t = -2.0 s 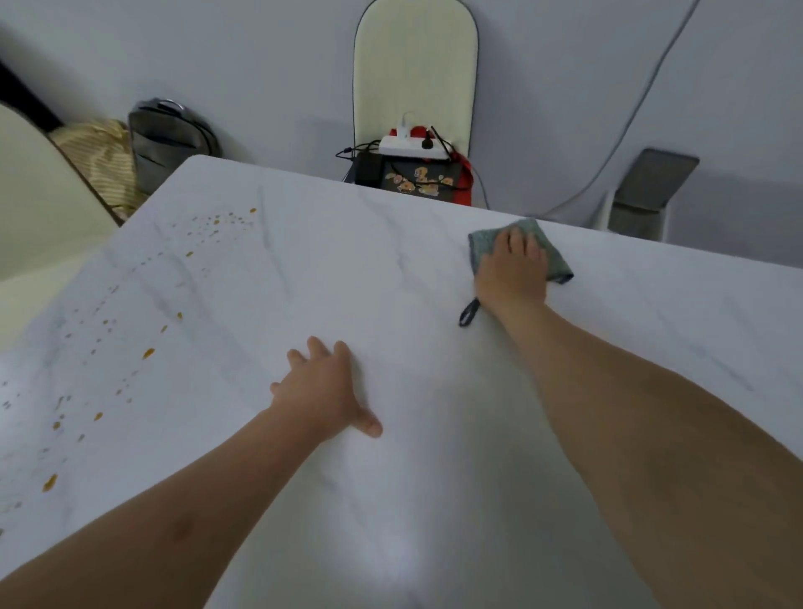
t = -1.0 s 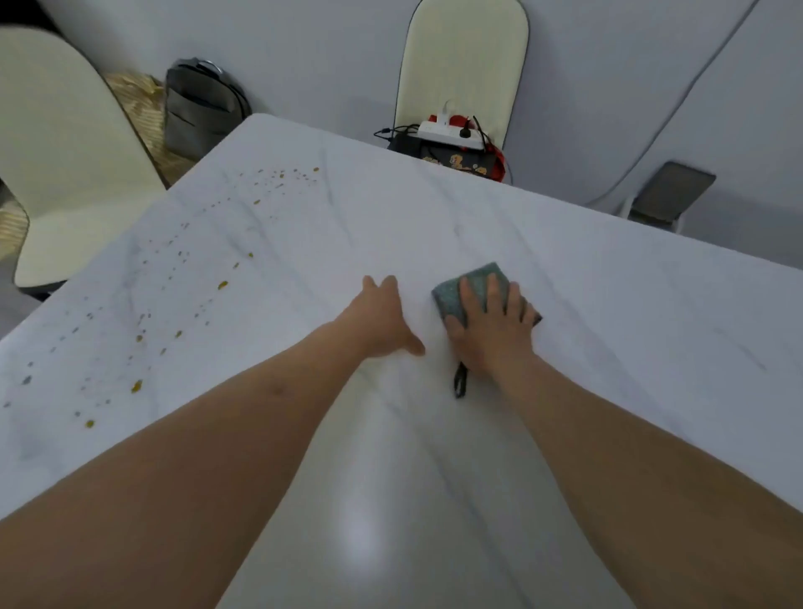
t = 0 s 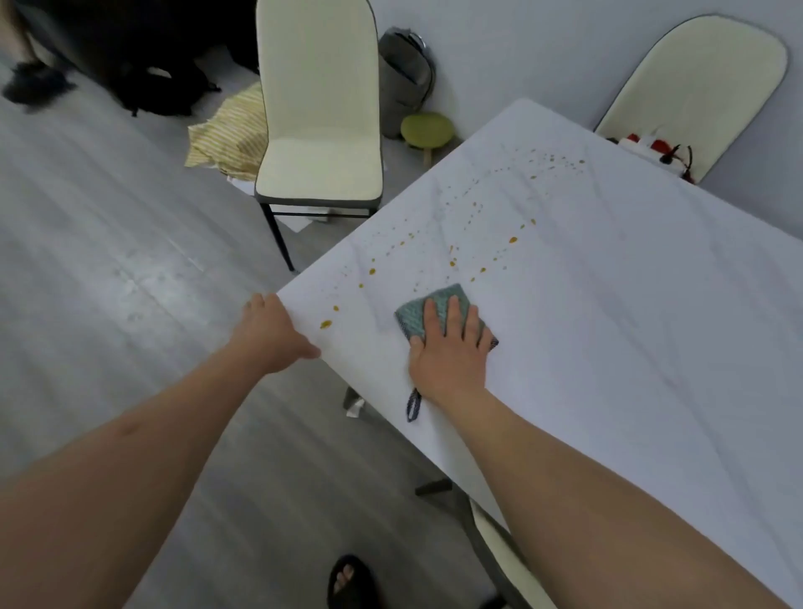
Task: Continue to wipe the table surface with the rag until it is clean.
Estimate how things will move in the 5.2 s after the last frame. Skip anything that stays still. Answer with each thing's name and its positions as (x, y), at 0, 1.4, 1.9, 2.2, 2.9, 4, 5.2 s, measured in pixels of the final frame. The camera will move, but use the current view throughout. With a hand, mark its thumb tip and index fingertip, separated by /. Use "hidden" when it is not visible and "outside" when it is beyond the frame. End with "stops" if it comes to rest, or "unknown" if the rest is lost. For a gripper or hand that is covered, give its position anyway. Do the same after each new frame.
gray-green cleaning rag: (439, 316) (397, 274) (347, 317) (342, 310) (414, 286) (316, 280) (512, 263)
left hand: (321, 356)/(275, 307) (322, 358)/(279, 310) (321, 360)/(277, 310) (310, 342)/(275, 311) (319, 357)/(282, 307) (276, 306)/(270, 308) (416, 308)/(372, 255)
right hand: (418, 336)/(435, 301) (418, 293)/(398, 285) (374, 290)/(357, 282) (320, 348)/(313, 324) (385, 298)/(412, 266) (288, 315)/(289, 286) (477, 269)/(500, 255)

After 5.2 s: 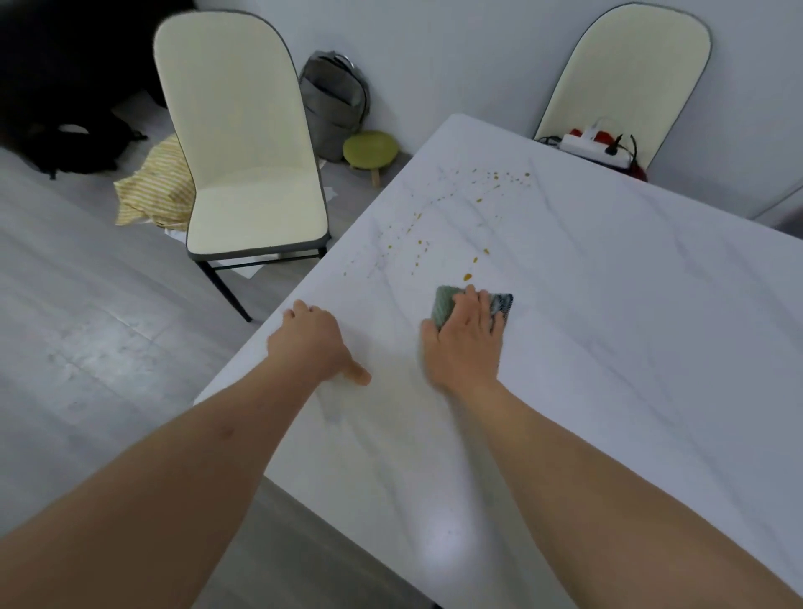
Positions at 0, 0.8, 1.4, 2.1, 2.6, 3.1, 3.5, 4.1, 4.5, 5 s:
gray-green cleaning rag: (472, 308) (417, 235) (470, 261) (489, 291) (322, 291) (309, 298) (418, 276) (553, 331) (402, 332) (562, 346)
left hand: (371, 383)/(313, 324) (357, 357)/(291, 274) (350, 355)/(287, 277) (348, 355)/(286, 279) (311, 374)/(263, 311) (315, 375)/(267, 314) (312, 375)/(272, 326) (315, 378)/(301, 314) (326, 374)/(345, 292) (380, 373)/(368, 294)
right hand: (434, 322)/(458, 299) (389, 252)/(401, 226) (469, 281)/(459, 262) (488, 317)/(478, 305) (350, 280)/(357, 257) (306, 333)/(303, 302) (386, 297)/(410, 276) (532, 343)/(573, 329) (379, 358)/(404, 320) (539, 356)/(574, 335)

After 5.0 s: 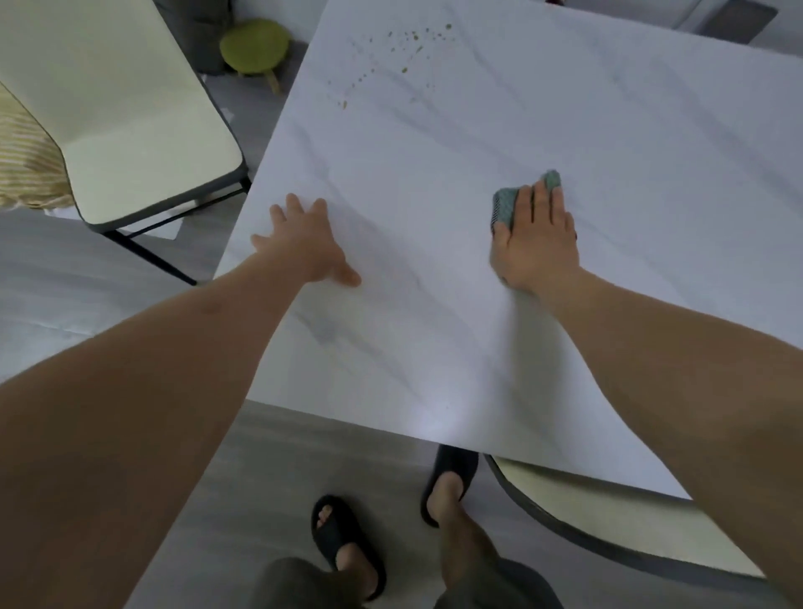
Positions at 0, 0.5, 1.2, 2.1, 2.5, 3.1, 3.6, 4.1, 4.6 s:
gray-green cleaning rag: (523, 206) (463, 386) (454, 327) (356, 73) (279, 114) (373, 66) (307, 98) (489, 89) (516, 39)
left hand: (357, 284)/(318, 208) (321, 330)/(280, 273) (238, 278)/(236, 283) (318, 162)/(282, 128) (299, 150)/(224, 95) (298, 169)/(268, 97) (281, 160)/(259, 90) (357, 121)/(314, 43) (360, 127)/(315, 47)
right hand: (504, 222)/(532, 192) (422, 394)/(476, 382) (428, 336)/(477, 316) (339, 91)/(366, 62) (276, 133)/(268, 120) (357, 80)/(369, 62) (305, 119)/(295, 98) (467, 101)/(483, 92) (480, 37)/(515, 28)

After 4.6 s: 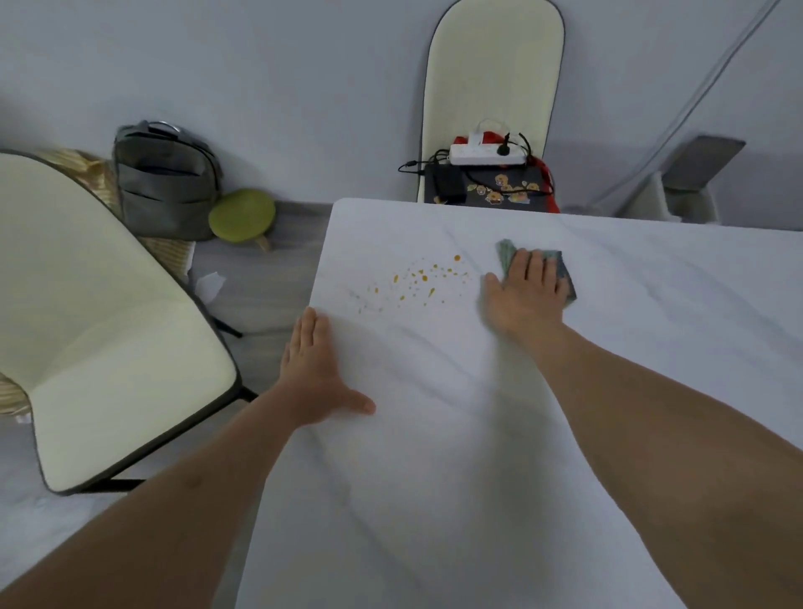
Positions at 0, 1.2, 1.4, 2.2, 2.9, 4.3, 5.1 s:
gray-green cleaning rag: (533, 269) (444, 295) (426, 286) (544, 274) (396, 234) (320, 233) (289, 436)
left hand: (376, 405)/(312, 311) (369, 423)/(300, 328) (331, 393)/(308, 334) (414, 313)/(371, 258) (450, 318)/(396, 255) (320, 334)/(318, 242) outside/(292, 495)
right hand: (494, 273)/(526, 252) (458, 289)/(456, 259) (424, 296)/(433, 266) (545, 284)/(554, 253) (407, 265)/(395, 233) (314, 275)/(320, 236) (292, 531)/(290, 439)

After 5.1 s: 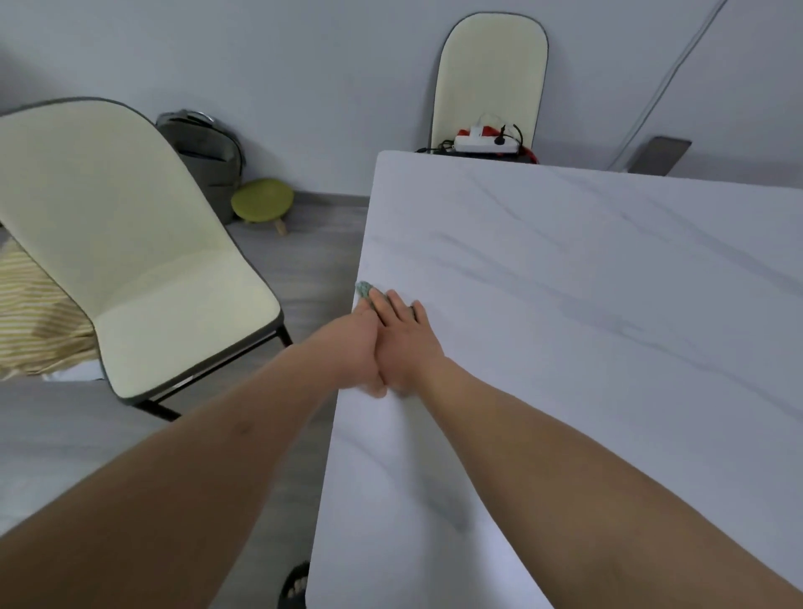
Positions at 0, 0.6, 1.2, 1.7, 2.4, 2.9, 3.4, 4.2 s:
gray-green cleaning rag: (368, 295) (335, 470) outside hidden hidden hidden hidden outside
left hand: (383, 394)/(377, 327) (299, 578)/(330, 514) outside unknown
right hand: (369, 368)/(367, 299) (330, 534)/(329, 463) outside unknown

